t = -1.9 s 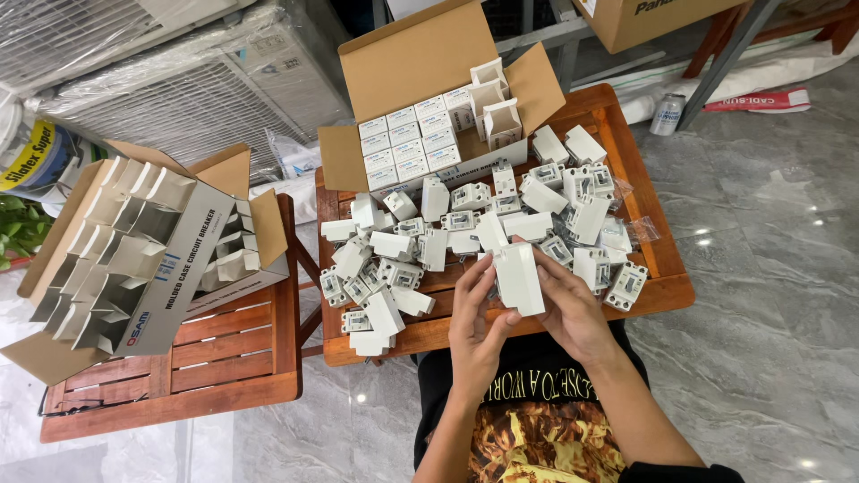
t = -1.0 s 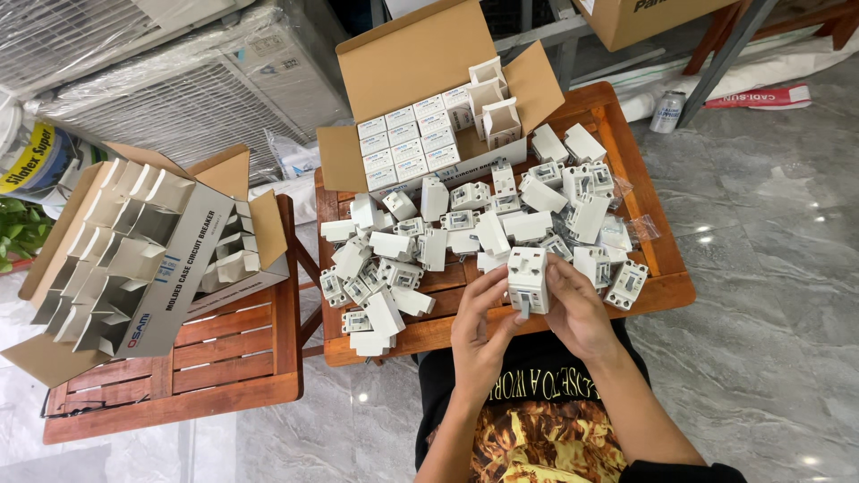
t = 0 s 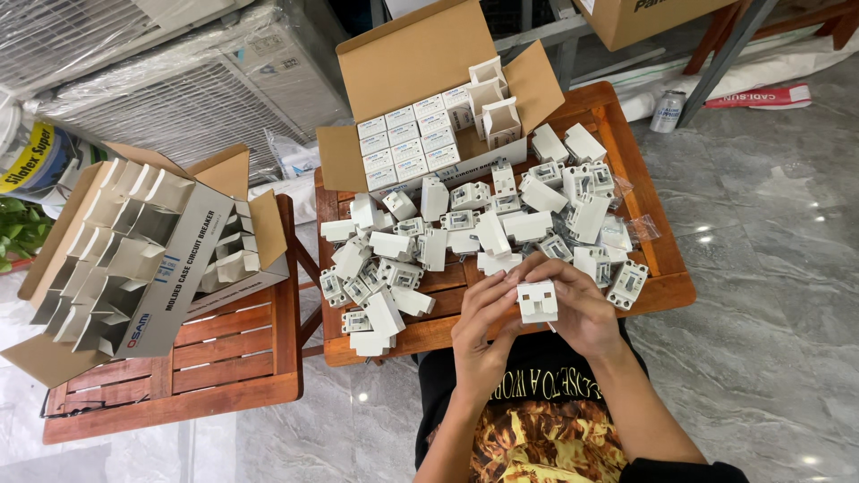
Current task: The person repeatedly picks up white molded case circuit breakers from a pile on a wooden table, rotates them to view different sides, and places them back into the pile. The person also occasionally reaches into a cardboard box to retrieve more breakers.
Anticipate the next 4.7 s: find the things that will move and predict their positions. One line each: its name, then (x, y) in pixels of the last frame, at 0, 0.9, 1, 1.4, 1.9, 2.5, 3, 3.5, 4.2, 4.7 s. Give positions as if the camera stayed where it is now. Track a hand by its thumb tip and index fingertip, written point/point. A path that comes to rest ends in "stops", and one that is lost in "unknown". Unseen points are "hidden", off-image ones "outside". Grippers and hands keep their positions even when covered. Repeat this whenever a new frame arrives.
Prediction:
white circuit breaker: (537, 301) (536, 302) (534, 299) (521, 293) (517, 282) (521, 279) (520, 282) (506, 282) (550, 273) (600, 277)
left hand: (521, 316)/(518, 294) (518, 317)/(519, 296) (522, 319)/(514, 291) (512, 315)/(504, 273) (501, 302)/(497, 263) (529, 317)/(492, 257) (531, 323)/(490, 262) (517, 315)/(470, 264) (498, 243)/(490, 212) (468, 121)/(473, 97)
right hand: (555, 286)/(530, 284) (555, 287)/(530, 283) (551, 286)/(522, 278) (538, 282)/(515, 253) (532, 269)/(511, 257) (538, 267)/(515, 248) (540, 267)/(520, 254) (535, 273)/(514, 252) (553, 276)/(555, 244) (611, 277)/(615, 246)

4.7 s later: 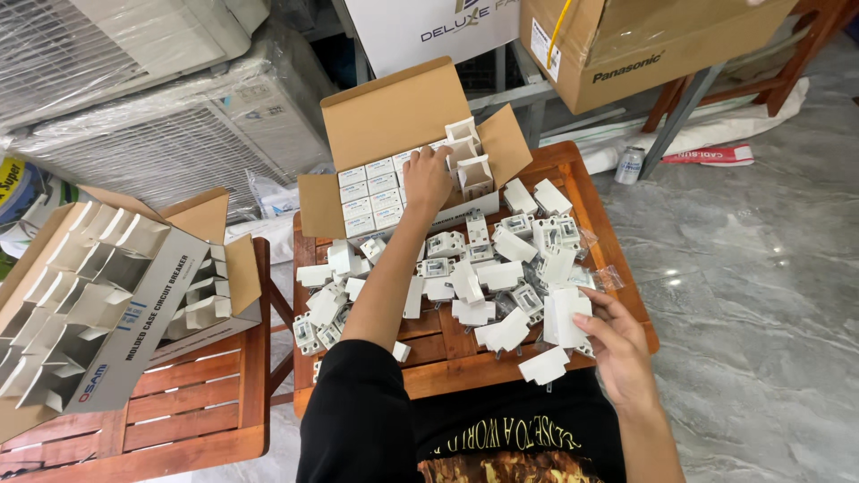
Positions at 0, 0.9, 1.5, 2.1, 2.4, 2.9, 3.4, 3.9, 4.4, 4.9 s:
white circuit breaker: (566, 318) (542, 322) (442, 348) (440, 355) (440, 355) (441, 355) (443, 357) (446, 360) (437, 366) (437, 362)
small white breaker box: (460, 153) (422, 248) (428, 368) (436, 364) (437, 362) (439, 361) (442, 355) (447, 357) (439, 360) (439, 360)
small clear bag of screws: (580, 279) (580, 279) (580, 279) (580, 279) (580, 279) (580, 279) (580, 279) (583, 286) (568, 278) (478, 340)
left hand: (445, 168)/(449, 147) (421, 265)/(410, 244) (437, 379)/(432, 350) (437, 377)/(426, 347) (443, 376)/(431, 342) (444, 377)/(433, 342) (441, 376)/(432, 341) (447, 380)/(432, 343) (429, 380)/(414, 350) (457, 361)/(461, 350)
right hand: (576, 318)/(580, 288) (553, 326)/(559, 295) (450, 368)/(450, 323) (446, 370)/(438, 342) (451, 371)/(440, 344) (451, 370)/(439, 348) (455, 376)/(457, 358) (562, 311)/(573, 282) (558, 288)/(551, 276) (461, 354)/(454, 352)

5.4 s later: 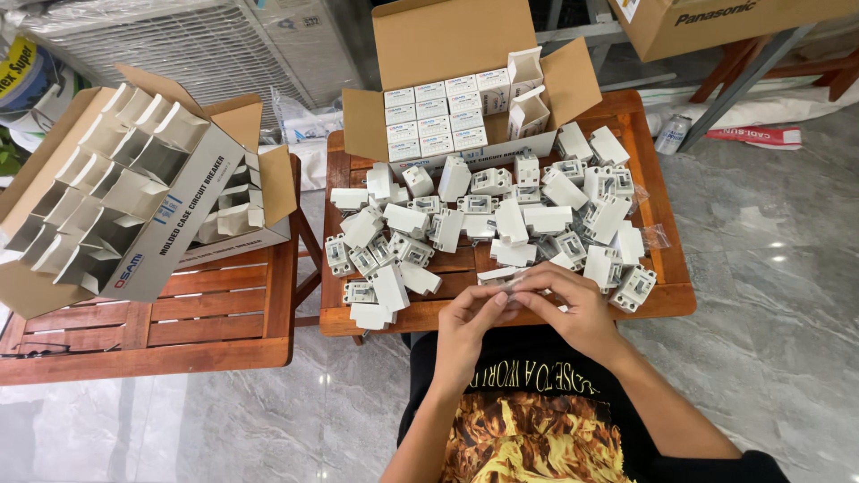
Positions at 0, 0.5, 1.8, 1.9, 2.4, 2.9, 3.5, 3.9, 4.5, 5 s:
small white breaker box: (502, 284) (495, 285) (498, 288) (499, 288) (497, 289) (498, 289) (498, 290) (521, 114) (508, 95) (492, 92)
left hand: (503, 296)/(507, 290) (488, 304)/(476, 265) (491, 303)/(489, 286) (490, 302)/(491, 287) (488, 299)/(488, 290) (491, 306)/(495, 299) (493, 301)/(485, 275) (502, 195)/(472, 138) (505, 154)/(469, 111) (504, 156)/(469, 112)
right hand: (517, 300)/(512, 295) (509, 281)/(509, 272) (509, 299)/(507, 285) (507, 301)/(503, 290) (508, 292)/(504, 286) (506, 303)/(505, 295) (513, 296)/(498, 273) (529, 153)/(539, 109) (514, 112)/(508, 82) (500, 114)/(503, 106)

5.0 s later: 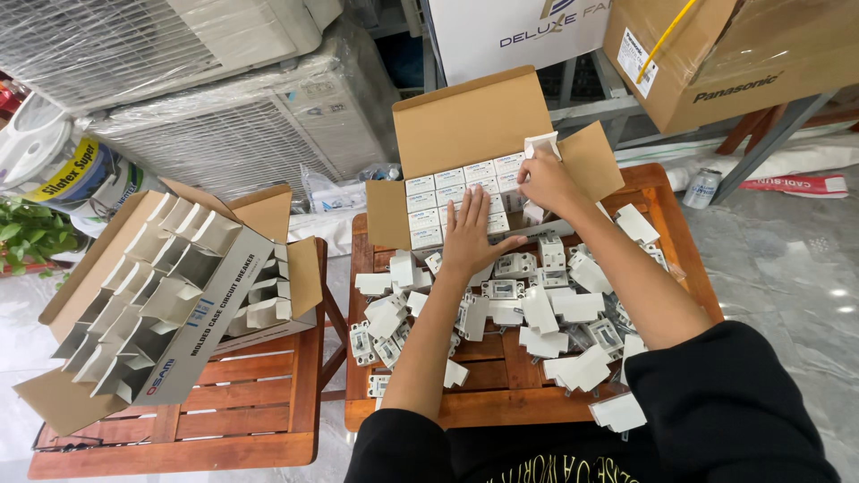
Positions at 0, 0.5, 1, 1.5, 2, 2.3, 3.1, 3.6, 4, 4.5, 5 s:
small white breaker box: (511, 173) (509, 171) (511, 173) (505, 190) stops
white circuit breaker: (472, 315) (472, 315) (472, 315) (472, 315) (470, 320) (467, 310) (516, 379) (520, 382) (531, 384) stops
left hand: (527, 240)/(489, 194) (526, 240)/(488, 193) (525, 235)/(491, 194) (494, 233)/(478, 207) (465, 412)/(466, 388) (479, 463)/(482, 441) (501, 403)/(501, 360) (511, 415)/(501, 366) (520, 416)/(509, 366) stops
right hand: (520, 193)/(522, 185) (514, 183)/(526, 185) (504, 169)/(516, 182) (550, 184)/(555, 164) (465, 336)/(463, 300) (456, 333)/(466, 298) (520, 435)/(508, 383) (533, 440)/(523, 384) (540, 441)/(535, 386) (536, 430)/(536, 383) (533, 402)/(535, 383)

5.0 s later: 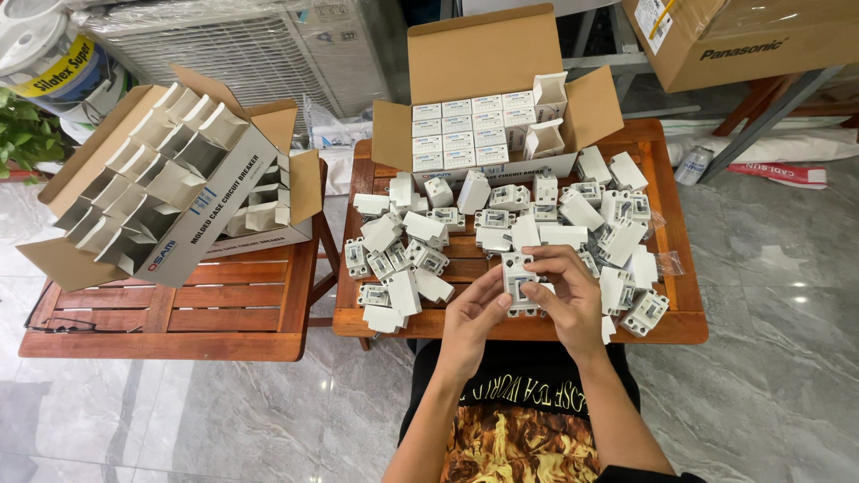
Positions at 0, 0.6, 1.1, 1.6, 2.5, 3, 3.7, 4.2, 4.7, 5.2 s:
left hand: (510, 298)/(505, 265) (496, 290)/(497, 264) (502, 298)/(497, 264) (507, 301)/(498, 264) (502, 306)/(493, 262) (499, 307)/(484, 260) (500, 304)/(487, 259) (506, 302)/(491, 256) (500, 298)/(490, 266) (510, 305)/(486, 255)
right hand: (522, 285)/(525, 269) (530, 282)/(521, 256) (532, 285)/(523, 256) (521, 305)/(516, 268) (520, 311)/(526, 265) (528, 307)/(524, 275) (533, 305)/(529, 275) stops

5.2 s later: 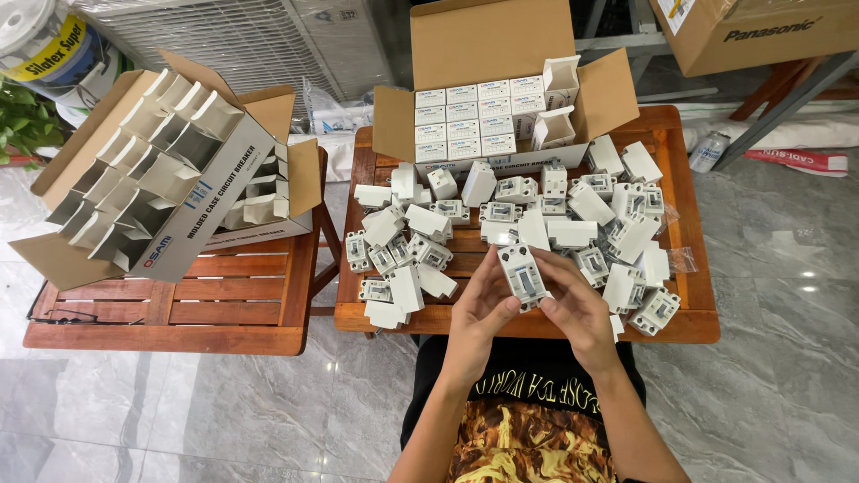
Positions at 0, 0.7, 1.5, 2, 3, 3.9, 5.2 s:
white circuit breaker: (523, 276) (540, 286) (530, 281) (530, 280) (526, 279) (523, 271) (533, 277)
left hand: (518, 299)/(493, 247) (532, 312)/(519, 255) (517, 299)/(509, 254) (522, 303)/(508, 255) (520, 304)/(505, 255) (526, 308)/(497, 252) (533, 318)/(519, 272)
right hand: (546, 299)/(535, 262) (549, 303)/(547, 269) (551, 289)/(541, 257) (545, 295)/(541, 258) (527, 313)/(528, 286) (545, 296)/(557, 248) (559, 297)/(553, 253)

